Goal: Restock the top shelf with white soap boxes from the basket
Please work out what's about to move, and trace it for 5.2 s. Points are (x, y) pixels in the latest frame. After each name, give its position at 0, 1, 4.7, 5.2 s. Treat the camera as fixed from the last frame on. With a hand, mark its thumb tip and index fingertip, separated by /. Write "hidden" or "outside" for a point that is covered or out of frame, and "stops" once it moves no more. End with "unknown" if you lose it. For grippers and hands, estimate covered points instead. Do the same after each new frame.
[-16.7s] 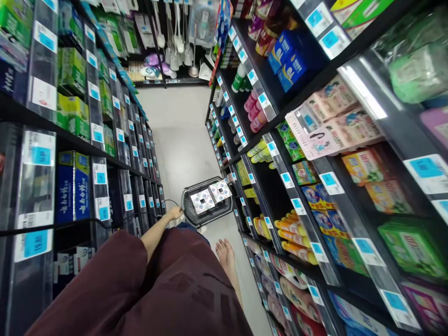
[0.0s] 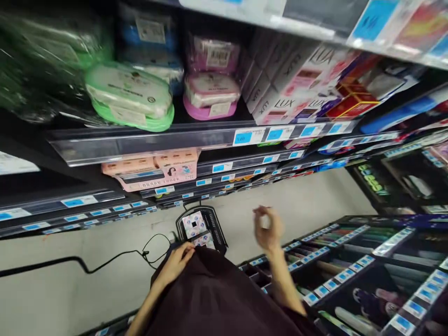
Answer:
left hand: (193, 248)/(196, 248) (189, 266)/(192, 266) unknown

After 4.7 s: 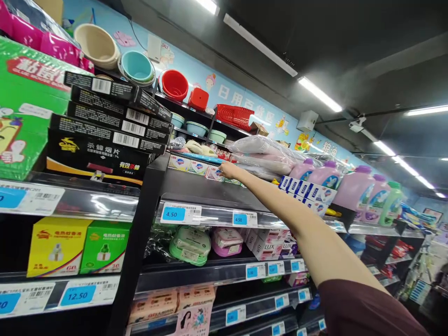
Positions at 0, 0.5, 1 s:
white and pink soap box: (216, 174) (217, 173) (250, 189)
right hand: (219, 176)/(221, 174) (221, 168)/(222, 163) (256, 326)/(222, 302)

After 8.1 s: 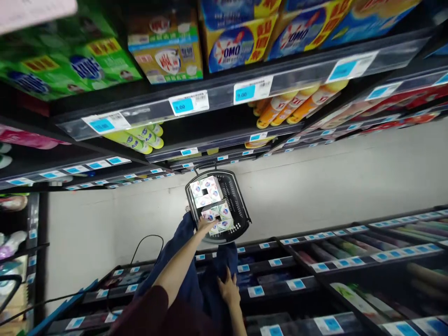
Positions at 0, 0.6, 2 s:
white soap box: (208, 217) (198, 226) (168, 232)
white soap box: (227, 224) (226, 224) (231, 249)
left hand: (217, 219)/(206, 218) (202, 232)/(196, 227) (169, 262)/(177, 220)
right hand: (220, 276)/(228, 267) (225, 224)/(230, 220) (233, 261)/(230, 235)

